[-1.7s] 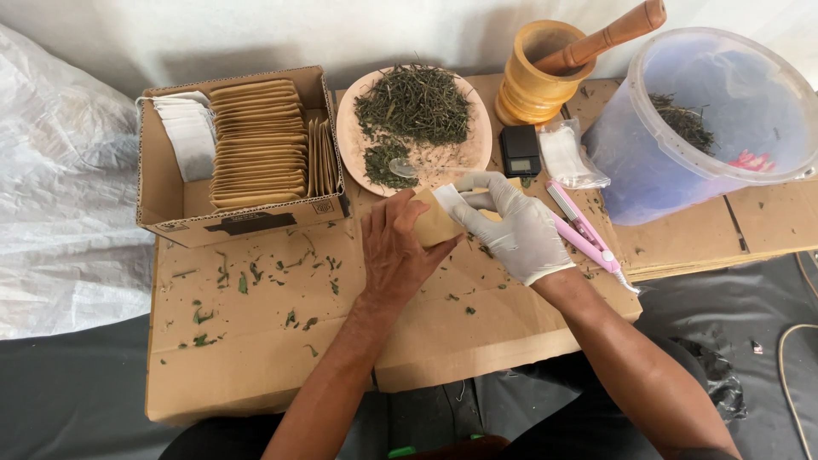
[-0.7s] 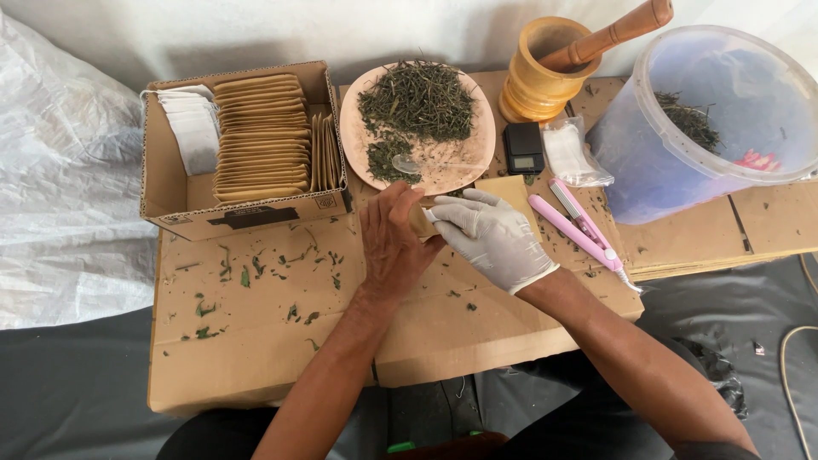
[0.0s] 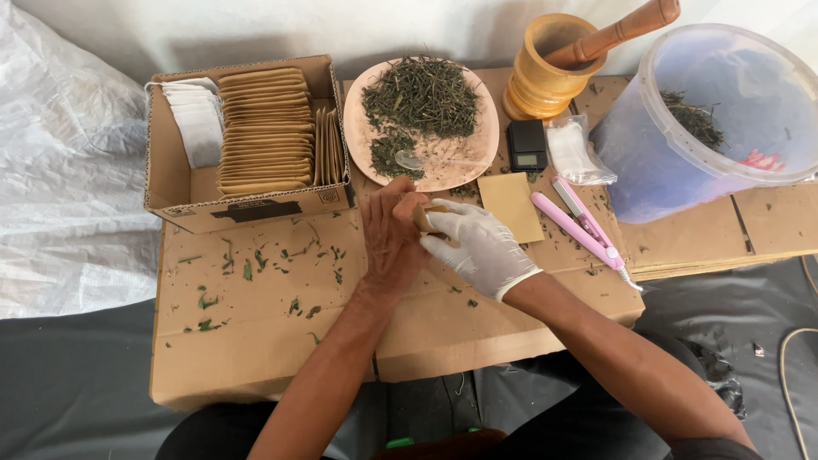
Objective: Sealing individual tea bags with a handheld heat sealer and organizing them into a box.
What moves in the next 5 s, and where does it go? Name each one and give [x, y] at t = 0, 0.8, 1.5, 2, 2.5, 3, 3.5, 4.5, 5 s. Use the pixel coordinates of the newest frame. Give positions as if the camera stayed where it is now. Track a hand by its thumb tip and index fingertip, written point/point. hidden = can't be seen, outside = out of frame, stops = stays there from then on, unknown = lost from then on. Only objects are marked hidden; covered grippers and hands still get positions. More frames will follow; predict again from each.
kraft paper sachet: [422, 217] [449, 205] [448, 216] [450, 222] [455, 210] [433, 185] [436, 220] [443, 259] [449, 253]
white tea bag: [446, 216] [501, 197] hidden hidden hidden hidden hidden hidden hidden
left hand: [449, 214]/[423, 201] [408, 206]/[423, 219] [436, 215]/[445, 201] [454, 227]/[457, 209] [432, 216]/[437, 206] [417, 201]/[415, 180] [436, 223]/[431, 203] [433, 216]/[435, 206] [437, 223]/[441, 213]
right hand: [415, 242]/[419, 228] [473, 213]/[461, 202] [462, 247]/[445, 222] [458, 253]/[440, 223] [454, 245]/[441, 209] [477, 205]/[485, 177] [460, 213]/[468, 216] [464, 220]/[454, 205] [462, 203]/[455, 201]

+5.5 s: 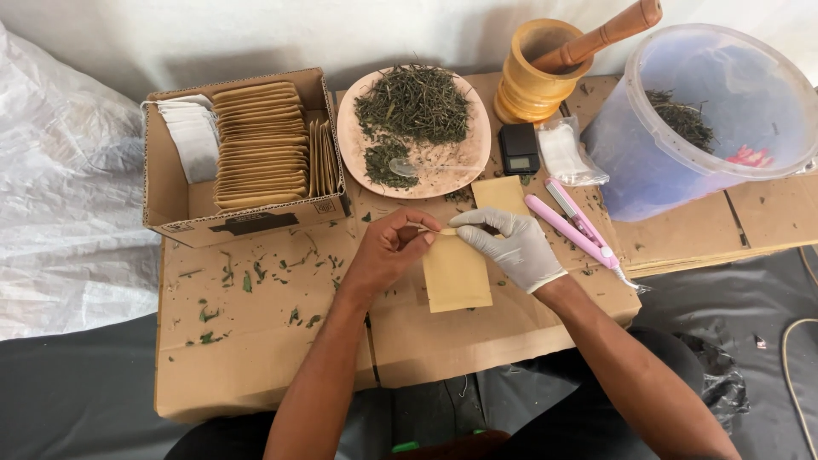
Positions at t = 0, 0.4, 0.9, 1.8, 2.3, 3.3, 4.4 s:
kraft paper sachet: [456, 271] [449, 269] [451, 268] [441, 235] [427, 224] [436, 240] [429, 250]
pink handheld heat sealer: [573, 225] [573, 225] [573, 225] [573, 225] [579, 219] [470, 216] [459, 233]
left hand: [435, 235]/[443, 223] [426, 234]/[441, 233] [435, 238]/[445, 206] [430, 222]/[431, 216] [413, 212]/[413, 204] [429, 221]/[431, 214] [431, 235]/[433, 211]
right hand: [454, 231]/[451, 220] [462, 231]/[458, 217] [455, 242]/[457, 237] [569, 215]/[590, 186] [565, 239]/[585, 210] [460, 236]/[467, 201] [447, 249]/[449, 220]

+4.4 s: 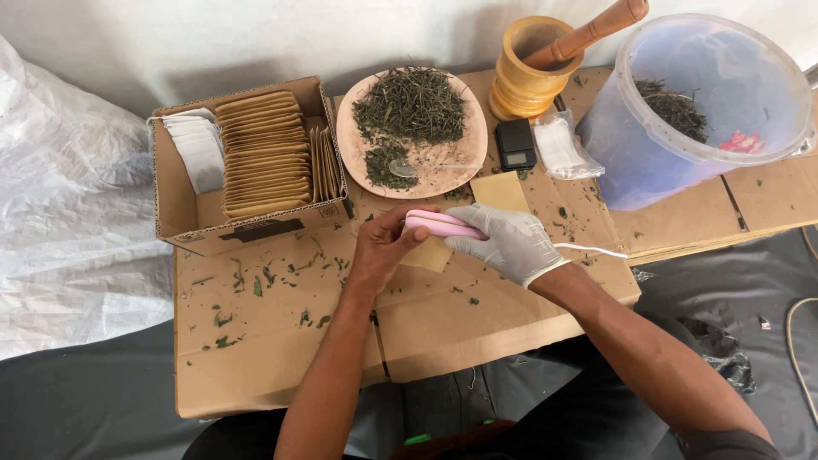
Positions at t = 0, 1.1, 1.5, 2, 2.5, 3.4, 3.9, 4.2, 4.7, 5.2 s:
kraft paper sachet: [429, 245] [424, 245] [423, 243] [416, 233] [412, 226] stops
pink handheld heat sealer: [458, 227] [453, 227] [451, 224] [446, 211] [441, 201] stops
left hand: [430, 231]/[432, 207] [429, 227]/[431, 205] [428, 223]/[431, 200] [414, 209]/[413, 187] [403, 204]/[407, 199] [397, 202]/[407, 202] [394, 201]/[406, 201] [390, 198]/[405, 202] [392, 198]/[408, 201] [394, 196]/[412, 199]
right hand: [446, 243]/[447, 215] [437, 242]/[437, 214] [433, 236]/[435, 210] [434, 224]/[437, 197] [427, 213]/[429, 187] [427, 213]/[431, 187] stops

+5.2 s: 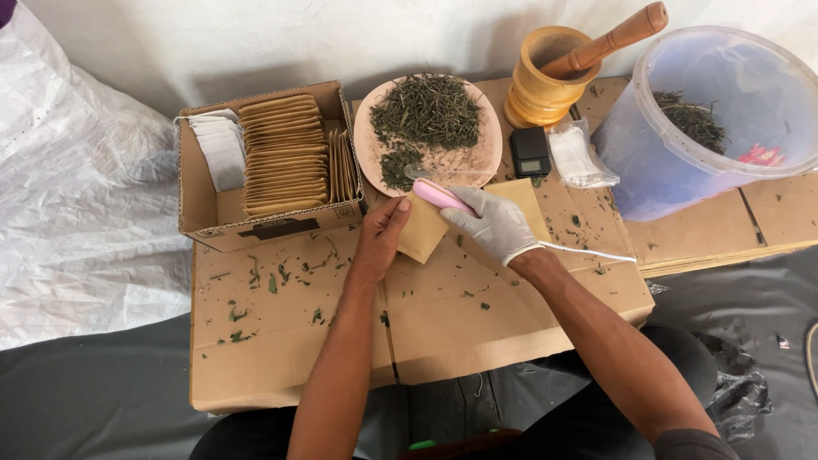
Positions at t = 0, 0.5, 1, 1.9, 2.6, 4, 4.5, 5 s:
left hand: [409, 200]/[427, 203] [410, 201]/[427, 204] [408, 202]/[424, 211] [407, 201]/[421, 219] [409, 199]/[424, 220] [407, 202]/[425, 207] stops

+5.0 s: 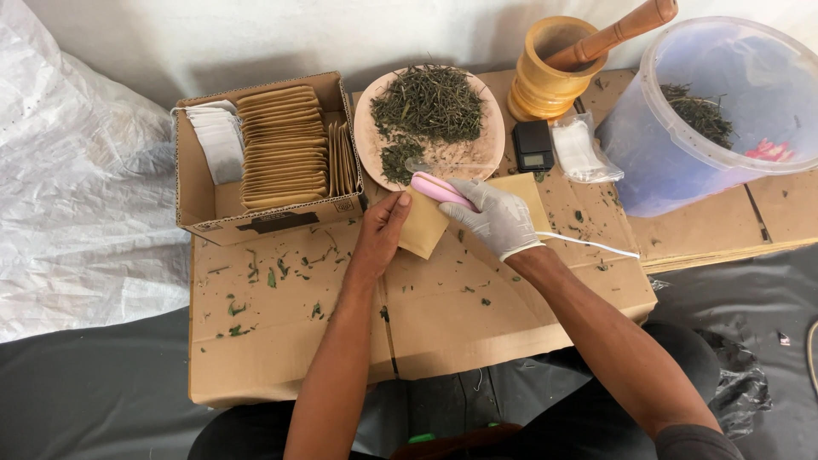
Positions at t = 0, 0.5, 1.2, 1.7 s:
pink handheld heat sealer: [458, 195] [457, 196] [460, 198] [538, 181]
left hand: [408, 197]/[425, 204] [408, 198]/[426, 206] [408, 198]/[427, 202] [409, 198]/[400, 225]
right hand: [438, 209]/[446, 181] [438, 209]/[444, 181] [443, 213]/[449, 181] [524, 197]/[529, 149]

